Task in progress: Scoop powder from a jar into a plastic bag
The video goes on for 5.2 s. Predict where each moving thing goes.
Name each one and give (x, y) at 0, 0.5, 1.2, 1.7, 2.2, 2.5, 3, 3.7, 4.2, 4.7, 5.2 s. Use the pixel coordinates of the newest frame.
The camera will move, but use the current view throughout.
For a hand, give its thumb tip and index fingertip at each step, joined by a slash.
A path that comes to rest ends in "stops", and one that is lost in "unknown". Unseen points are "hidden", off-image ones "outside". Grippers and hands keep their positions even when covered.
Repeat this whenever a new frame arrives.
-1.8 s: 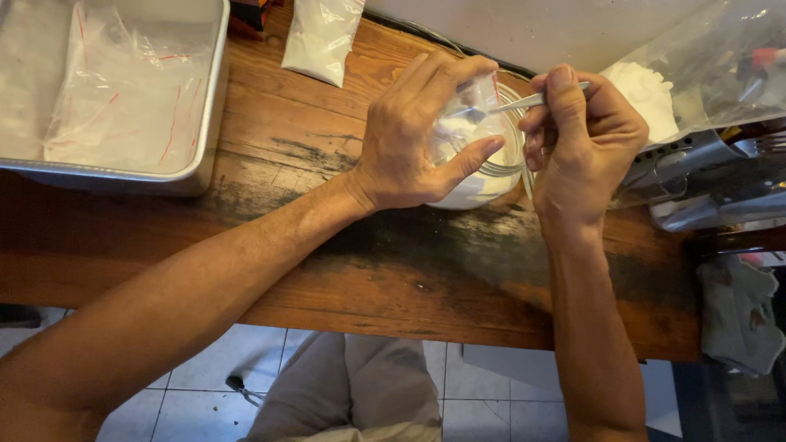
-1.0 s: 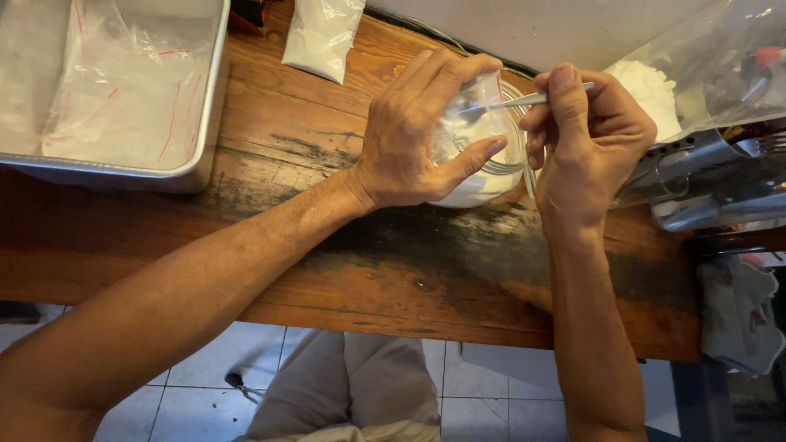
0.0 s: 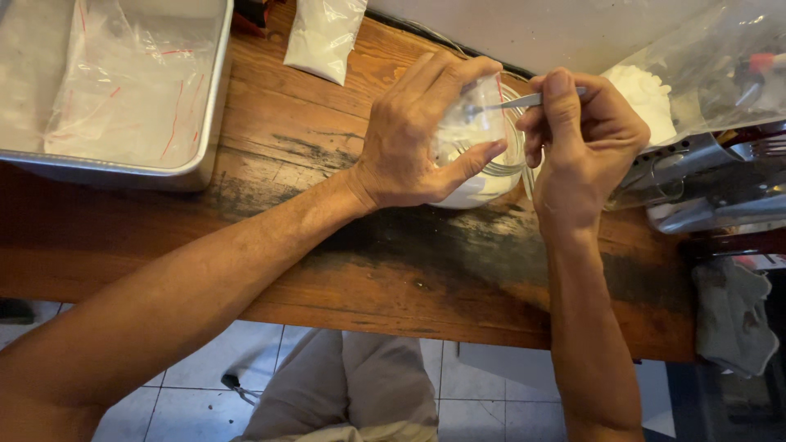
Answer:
small metal spoon: (523, 102) (577, 81) (534, 109) (533, 97) (529, 97) (528, 96) (559, 97) (571, 91) (553, 87) (544, 91) (543, 97)
left hand: (506, 140)/(496, 69) (497, 120)/(483, 64) (502, 125)/(485, 62) (508, 135)/(490, 74) (507, 136)/(491, 72) (507, 137)/(492, 74) (503, 135)/(492, 77) (515, 134)/(493, 50) (507, 142)/(498, 65) (509, 137)/(494, 74) (505, 119)/(481, 62)
right hand: (557, 73)/(536, 89) (657, 64)/(614, 78) (581, 68)/(558, 94) (579, 68)/(552, 83) (573, 71)/(547, 85) (570, 69)/(543, 83) (625, 64)/(588, 88) (632, 60)/(595, 87) (605, 60)/(569, 79) (589, 63)/(557, 82) (586, 63)/(557, 83)

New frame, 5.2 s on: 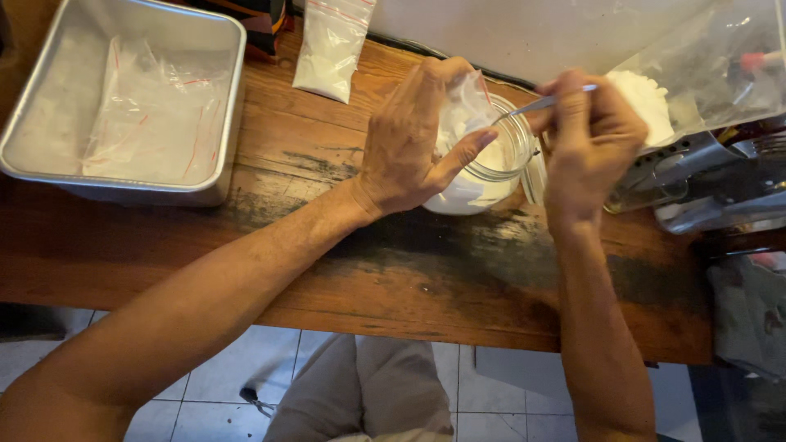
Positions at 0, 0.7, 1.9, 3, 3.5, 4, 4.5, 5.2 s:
small metal spoon: (531, 107) (566, 93) (538, 98) (514, 127) (586, 88) (530, 100) stops
left hand: (493, 129)/(468, 78) (500, 135)/(478, 82) (501, 135)/(486, 84) (503, 136)/(483, 77) (502, 135)/(484, 78) (503, 134)/(486, 85) stops
right hand: (568, 74)/(543, 94) (632, 69)/(600, 89) (583, 77)/(551, 86) (533, 90)/(517, 109) (655, 67)/(611, 85) (571, 78)/(547, 85) stops

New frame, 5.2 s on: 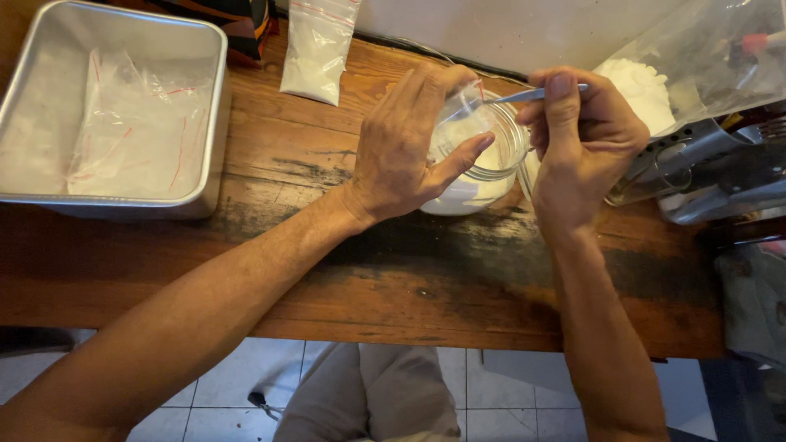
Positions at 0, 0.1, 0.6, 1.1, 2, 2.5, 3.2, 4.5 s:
small metal spoon: (518, 97) (515, 98) (513, 98) (529, 104) (512, 100) (519, 99) (583, 82) (516, 104)
left hand: (491, 132)/(474, 85) (491, 132)/(473, 82) (491, 131)/(472, 79) (485, 127)/(464, 74) (493, 135)/(471, 80) (493, 133)/(474, 77) (486, 117)/(465, 68) (491, 131)/(474, 76)
right hand: (561, 73)/(535, 81) (558, 74)/(532, 82) (550, 74)/(530, 80) (579, 61)/(552, 84) (553, 73)/(531, 86) (559, 73)/(532, 81) (643, 61)/(611, 73) (559, 79)/(534, 86)

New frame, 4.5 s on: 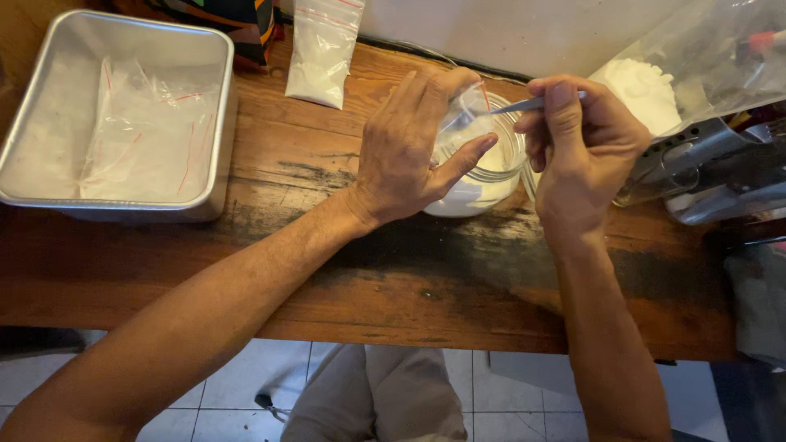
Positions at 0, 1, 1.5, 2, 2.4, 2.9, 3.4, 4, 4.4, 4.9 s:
small metal spoon: (517, 107) (544, 98) (499, 140) (581, 90) (524, 103) stops
right hand: (560, 82)/(535, 89) (614, 78)/(574, 87) (513, 99)/(499, 127) (656, 67)/(619, 92) (563, 77)/(539, 91) (563, 77)/(537, 91) (559, 79)/(534, 92) (556, 80)/(534, 90) (574, 79)/(546, 89) (566, 82)/(543, 90)

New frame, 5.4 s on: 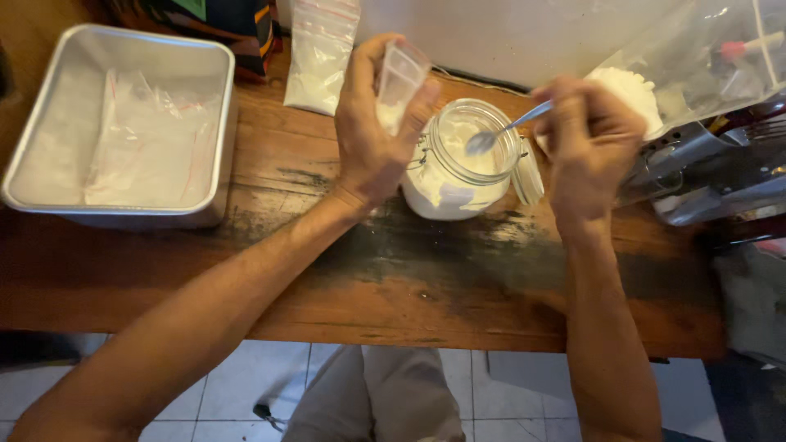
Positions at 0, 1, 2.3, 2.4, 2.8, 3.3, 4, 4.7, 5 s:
small metal spoon: (513, 124) (476, 139) stops
small clear zip bag with powder: (398, 86) (410, 68) (385, 18) (390, 18) (384, 30) (388, 15) stops
left hand: (436, 87)/(404, 47) (398, 54)/(395, 47) (402, 128)/(394, 80) (401, 128)/(394, 77) (403, 129)/(394, 73) (395, 111)/(401, 66) (167, 96)/(165, 65) (138, 134)/(168, 124) (146, 96)/(143, 100)
right hand: (560, 78)/(535, 97) (416, 40)/(408, 27) (411, 47)/outside (417, 41)/(400, 3) (413, 44)/(397, 3) (467, 14)/outside (530, 111)/(484, 30) (493, 136)/(441, 61) (484, 128)/(436, 63)

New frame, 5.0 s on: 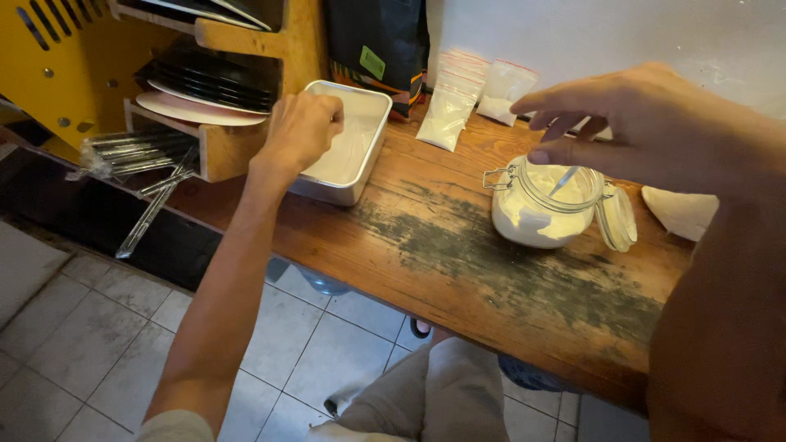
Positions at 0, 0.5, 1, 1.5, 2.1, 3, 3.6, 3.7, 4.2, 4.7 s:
small empty clear zip bag: hidden (329, 115) (510, 63) (517, 111) (506, 118) (500, 118) (507, 117) (509, 117) (512, 105) (509, 108)
left hand: (338, 125)/(336, 127) (356, 121)/(335, 107) (507, 57)/(487, 68) (521, 95)/(527, 90) (500, 92)/(502, 114) (493, 90)/(501, 113) (521, 139)/(523, 79) (523, 142)/(526, 84) (525, 114)/(521, 78) (531, 120)/(526, 86)
right hand: (546, 154)/(520, 110) (545, 153)/(516, 120) (539, 98)/(534, 35) (550, 106)/(546, 99) (518, 114)/(521, 86) (516, 123)/(519, 111) (521, 119)/(515, 99) (518, 128)/(515, 101) (514, 117)/(514, 113) (513, 146)/(500, 113)

